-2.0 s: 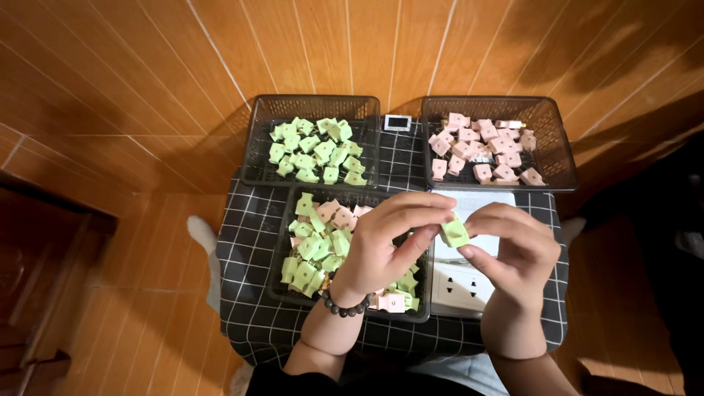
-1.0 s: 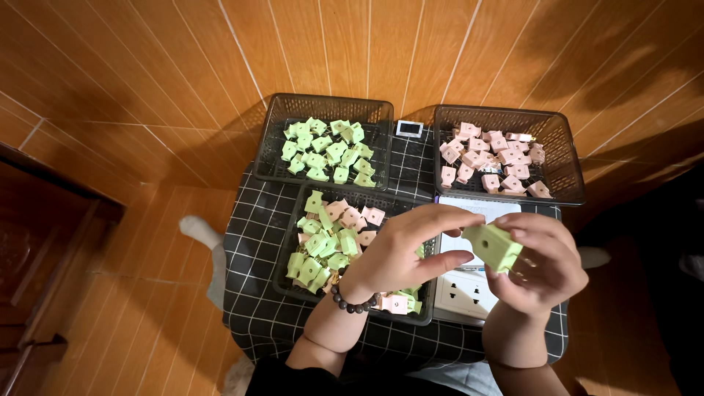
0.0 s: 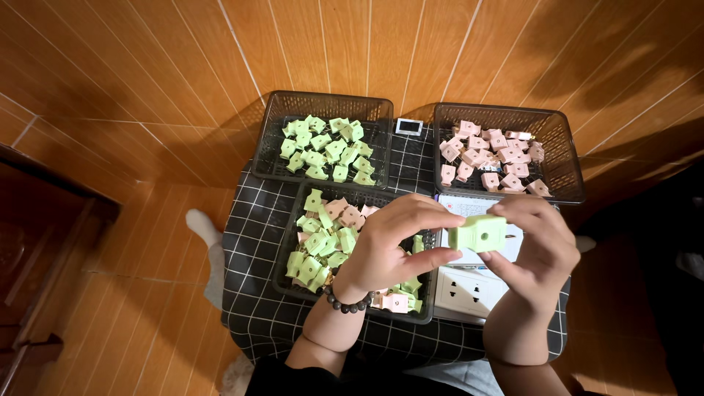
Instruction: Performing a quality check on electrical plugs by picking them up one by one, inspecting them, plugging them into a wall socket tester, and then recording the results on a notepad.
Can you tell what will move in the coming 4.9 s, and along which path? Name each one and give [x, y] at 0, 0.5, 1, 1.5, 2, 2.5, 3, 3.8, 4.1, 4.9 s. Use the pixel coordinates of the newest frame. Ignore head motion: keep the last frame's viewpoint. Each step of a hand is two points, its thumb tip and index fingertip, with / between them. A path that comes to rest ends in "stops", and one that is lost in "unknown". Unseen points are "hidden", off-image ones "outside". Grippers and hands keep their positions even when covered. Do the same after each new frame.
green electrical plug: [479, 234] [476, 238] [470, 240] [467, 241] [470, 235] [466, 240] [463, 227] [476, 231] [470, 232] [478, 234]
left hand: [456, 252]/[458, 221] [460, 254]/[465, 217] [466, 259]/[467, 217] [468, 266]/[460, 217] [458, 242]/[469, 208] [464, 258]/[464, 215] [462, 244]/[467, 204] [458, 239]/[466, 211] [461, 241]/[468, 211] [462, 240]/[478, 206]
right hand: [479, 257]/[494, 218] [464, 253]/[480, 216] [476, 248]/[497, 202] [473, 245]/[484, 220] [470, 247]/[482, 228] [455, 236]/[459, 214] [471, 237]/[473, 210] [468, 241]/[481, 229] [467, 244]/[480, 232] [469, 251]/[490, 220]

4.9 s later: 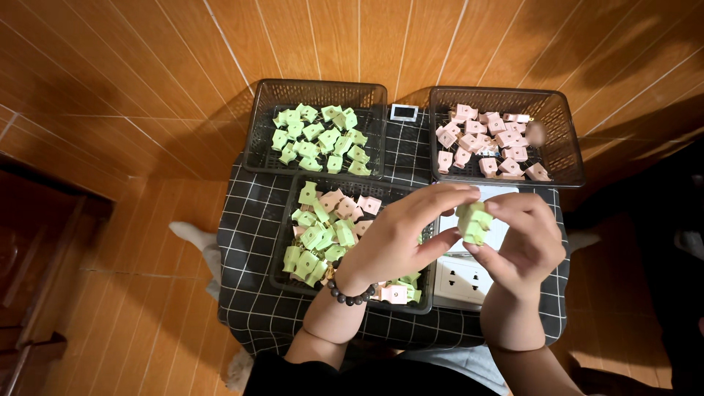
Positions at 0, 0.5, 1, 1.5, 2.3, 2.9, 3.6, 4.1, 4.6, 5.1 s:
green electrical plug: [474, 222] [474, 224] [456, 226] [472, 218] [470, 217] [470, 221] [473, 222] [482, 242] [453, 256] hidden
left hand: [458, 229]/[474, 194] [452, 235]/[447, 195] [459, 235]/[462, 207] [451, 227]/[451, 196] [440, 214]/[446, 201] [447, 222]/[453, 204] [456, 225]/[469, 195] [470, 260]/[479, 215] [440, 270]/[447, 244] [448, 271]/[444, 274]
right hand: [465, 239]/[487, 206] [475, 245]/[483, 210] [436, 233]/[438, 196] [475, 239]/[476, 203] [473, 228]/[485, 213] [466, 235]/[483, 211] [455, 237]/[492, 208] [484, 262]/[500, 217] [461, 286]/[475, 242] [461, 294]/[483, 257]

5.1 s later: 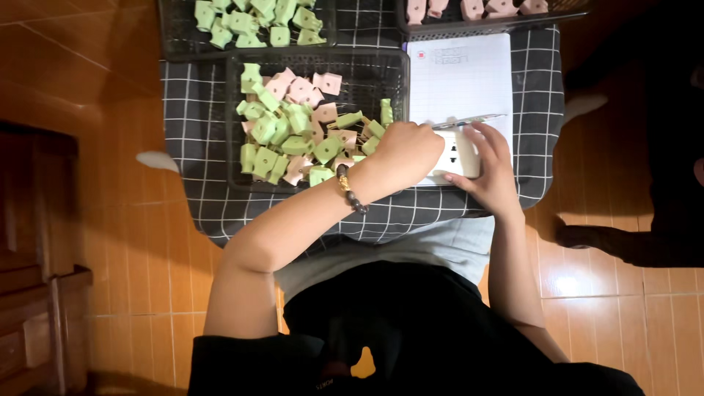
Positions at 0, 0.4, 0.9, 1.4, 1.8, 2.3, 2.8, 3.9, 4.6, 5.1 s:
green electrical plug: hidden hidden hidden [461, 157] [461, 154] [461, 152] [462, 150] [385, 180] hidden hidden
pen with green end: [469, 120] [469, 120] [469, 120] [469, 120] [469, 120] [469, 120] [469, 120] [469, 120] [553, 108] [547, 79]
left hand: [426, 154]/[421, 158] [459, 193]/[447, 165] [448, 163]/[442, 154] [447, 161]/[461, 163] [476, 158]/[472, 147] [479, 178]/[472, 152] [451, 169]/[450, 144] [399, 200]/[399, 206] [450, 266]/[451, 261] [461, 263]/[456, 262]
right hand: [439, 176]/[463, 131] [436, 184]/[460, 135] [438, 183]/[456, 139] [437, 181]/[458, 141] [437, 180]/[464, 134] [432, 177]/[459, 137] [433, 182]/[460, 136] [466, 162]/[470, 129] [531, 87]/[543, 96] [501, 59]/[504, 61]

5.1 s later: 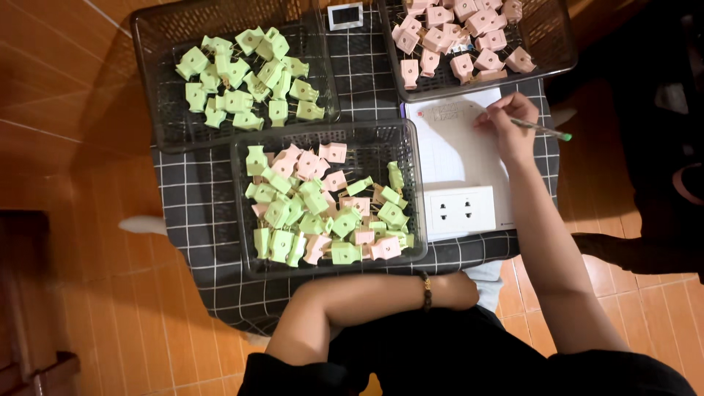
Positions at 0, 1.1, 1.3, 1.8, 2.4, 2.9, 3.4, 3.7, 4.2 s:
green electrical plug: hidden hidden hidden hidden hidden hidden [429, 235] [422, 205] [411, 186]
pen with green end: [530, 125] [495, 116] [496, 117] [485, 124] hidden hidden hidden hidden hidden
left hand: [466, 294]/[461, 293] [456, 307]/[448, 309] [455, 306]/[446, 308] [451, 298]/[449, 296] [420, 299]/[429, 291] [330, 165]/[339, 164] [425, 265]/[425, 228] [396, 221]/[394, 192] [383, 204]/[373, 176]
right hand: [484, 108]/[486, 110] [461, 97]/[470, 107] [462, 106]/[470, 112] [469, 108]/[473, 99] [506, 174]/[489, 152] [507, 191]/[493, 174] [429, 255]/[446, 195] [430, 222]/[435, 177] [428, 198]/[427, 152]

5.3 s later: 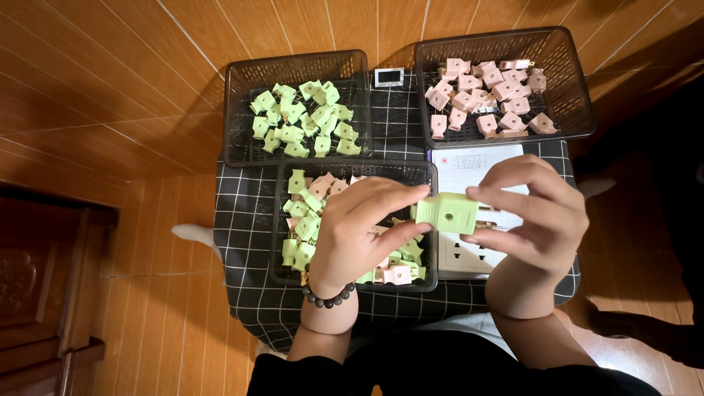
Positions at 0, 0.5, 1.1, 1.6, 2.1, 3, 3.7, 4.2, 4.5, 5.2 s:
green electrical plug: [448, 213] [448, 210] [436, 215] [453, 220] [468, 223] [460, 213] [460, 213] [463, 220] [455, 211] [451, 209]
left hand: [428, 225]/[421, 190] [426, 225]/[418, 193] [428, 206]/[428, 184] [431, 219]/[444, 190] [444, 230]/[456, 199] [451, 221]/[452, 186] [432, 231]/[431, 199] [438, 237]/[433, 199] [429, 226]/[425, 196] [440, 226]/[437, 185]
right hand: [464, 234]/[470, 193] [464, 227]/[468, 183] [432, 239]/[436, 212] [436, 252]/[468, 207] [439, 238]/[485, 215] [435, 233]/[465, 192] [454, 245]/[476, 198] [466, 254]/[487, 196] [454, 236]/[475, 189] [443, 221]/[465, 179]

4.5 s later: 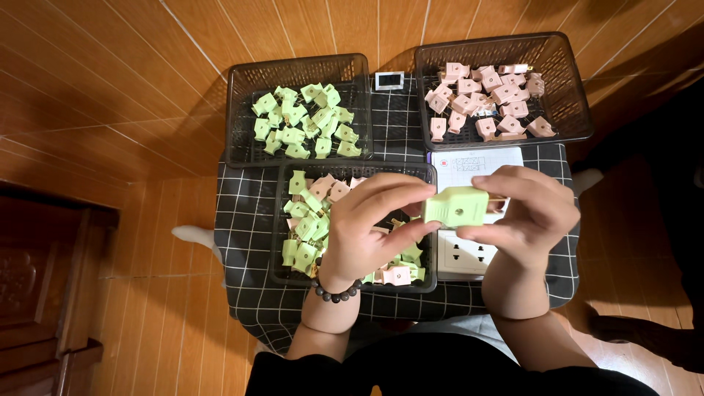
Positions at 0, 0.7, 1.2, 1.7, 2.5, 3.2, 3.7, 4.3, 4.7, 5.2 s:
green electrical plug: [456, 207] [453, 205] [444, 205] [457, 204] [455, 192] [452, 195] [443, 193] [447, 197] [440, 200] [433, 199]
left hand: [432, 222]/[427, 191] [442, 222]/[439, 180] [447, 222]/[441, 184] [448, 223]/[449, 184] [434, 212]/[429, 176] [433, 214]/[427, 176] [431, 213]/[416, 178] [432, 218]/[419, 181] [434, 224]/[419, 188] [432, 223]/[432, 182]
right hand: [455, 232]/[476, 186] [445, 218]/[466, 176] [448, 199]/[445, 155] [465, 216]/[466, 187] [466, 200]/[470, 168] [469, 203]/[477, 173] [459, 195]/[461, 166] [464, 205]/[475, 176] [457, 200]/[456, 169] [445, 199]/[437, 170]

